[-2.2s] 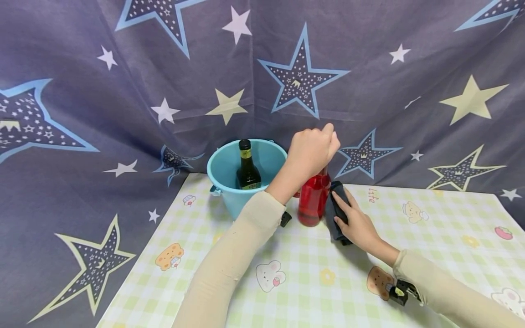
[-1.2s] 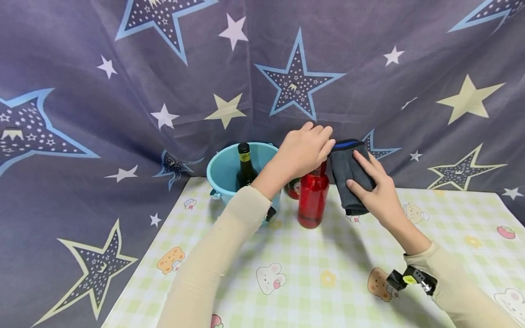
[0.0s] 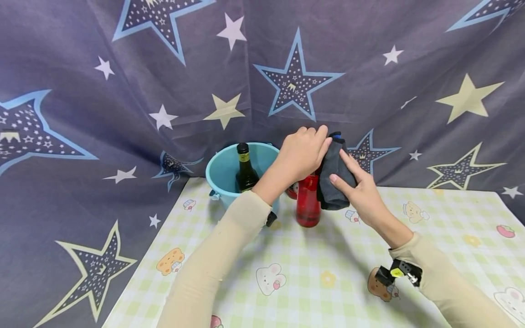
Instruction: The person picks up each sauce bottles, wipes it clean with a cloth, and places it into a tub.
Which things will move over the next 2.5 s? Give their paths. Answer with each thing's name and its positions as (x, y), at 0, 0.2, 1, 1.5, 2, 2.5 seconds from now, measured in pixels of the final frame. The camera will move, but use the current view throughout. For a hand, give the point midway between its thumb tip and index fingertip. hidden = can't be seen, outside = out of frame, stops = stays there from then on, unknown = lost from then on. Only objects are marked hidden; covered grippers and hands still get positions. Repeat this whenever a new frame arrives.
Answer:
red glass bottle with cream cap: (308, 194) (309, 194) (310, 194) (312, 193) (313, 192) (313, 154)
folded dark gray cloth: (332, 173) (333, 182) (334, 201) (339, 228) (345, 232) (345, 232)
left hand: (318, 141) (318, 141) (319, 141) (320, 140) (317, 141) (301, 75)
right hand: (328, 161) (324, 170) (326, 192) (324, 215) (330, 221) (331, 220)

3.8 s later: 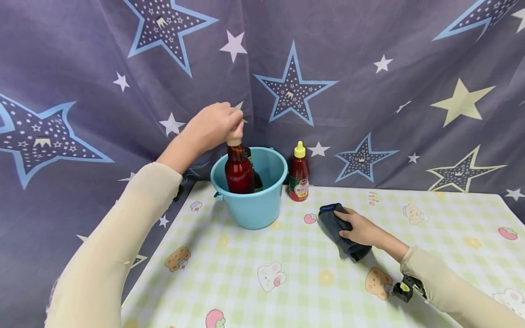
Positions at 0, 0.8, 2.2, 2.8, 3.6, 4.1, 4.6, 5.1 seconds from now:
ketchup squeeze bottle with yellow cap: (299, 175) (299, 175) hidden (303, 191) (311, 195) (314, 202) stops
folded dark gray cloth: (341, 232) (340, 224) (343, 224) (344, 223) (344, 223) (345, 223) (344, 220) (345, 210)
left hand: (230, 124) (231, 139) (299, 136) (301, 145) (314, 155) (317, 173) stops

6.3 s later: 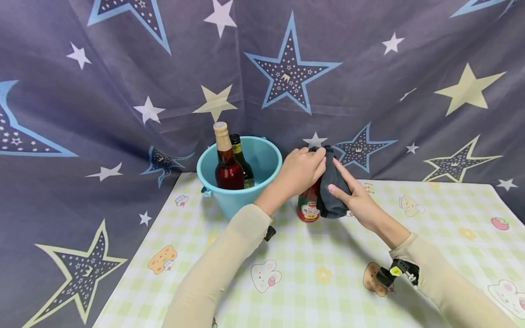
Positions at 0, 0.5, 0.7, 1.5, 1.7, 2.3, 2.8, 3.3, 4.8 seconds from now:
folded dark gray cloth: (331, 183) (331, 187) (331, 190) (331, 192) (333, 196) (333, 201) (332, 203) (332, 215) (331, 218)
right hand: (323, 170) (321, 175) (321, 177) (321, 179) (322, 181) (322, 187) (322, 189) (318, 200) (317, 203)

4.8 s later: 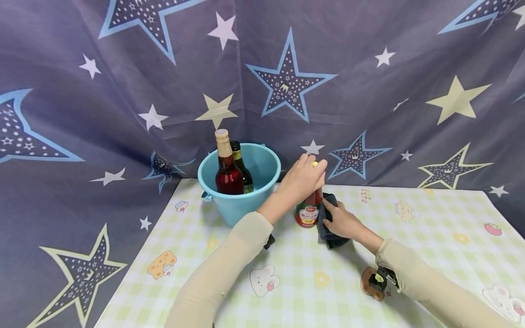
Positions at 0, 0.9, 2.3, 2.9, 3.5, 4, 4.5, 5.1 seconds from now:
folded dark gray cloth: (329, 222) (329, 222) (349, 184) (333, 182) (328, 185) (330, 195) (330, 200) (331, 202)
right hand: (315, 208) (315, 208) (335, 170) (326, 170) (323, 172) (321, 183) (321, 186) (321, 189)

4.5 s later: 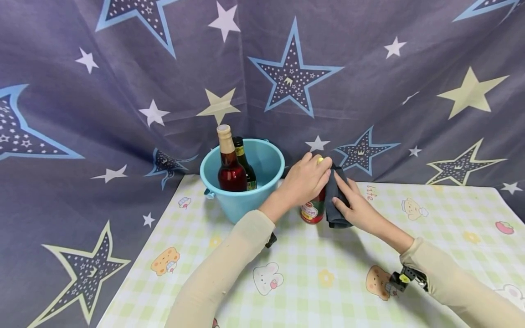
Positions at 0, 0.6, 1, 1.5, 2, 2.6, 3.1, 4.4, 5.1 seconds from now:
ketchup squeeze bottle with yellow cap: (314, 205) (314, 204) (314, 204) (315, 204) (315, 204) (315, 203) (315, 201) (313, 179) (273, 138)
folded dark gray cloth: (336, 198) (336, 199) (336, 201) (336, 203) (335, 212) (335, 219) stops
left hand: (320, 170) (320, 170) (320, 170) (320, 170) (320, 171) (321, 168) (321, 165) (320, 141) (274, 89)
right hand: (326, 184) (326, 186) (326, 188) (326, 190) (323, 197) (322, 206) stops

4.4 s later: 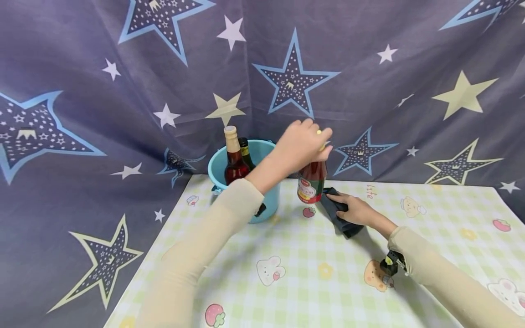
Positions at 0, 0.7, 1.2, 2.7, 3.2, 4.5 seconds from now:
ketchup squeeze bottle with yellow cap: (313, 176) (275, 138) (269, 143) (263, 175) stops
folded dark gray cloth: (340, 213) (337, 213) (337, 213) (337, 212) (336, 213) (351, 206)
left hand: (319, 141) (276, 93) (271, 100) (272, 157) (266, 159) (266, 156)
right hand: (324, 202) (322, 203) (322, 203) (323, 203) (321, 204) (340, 194)

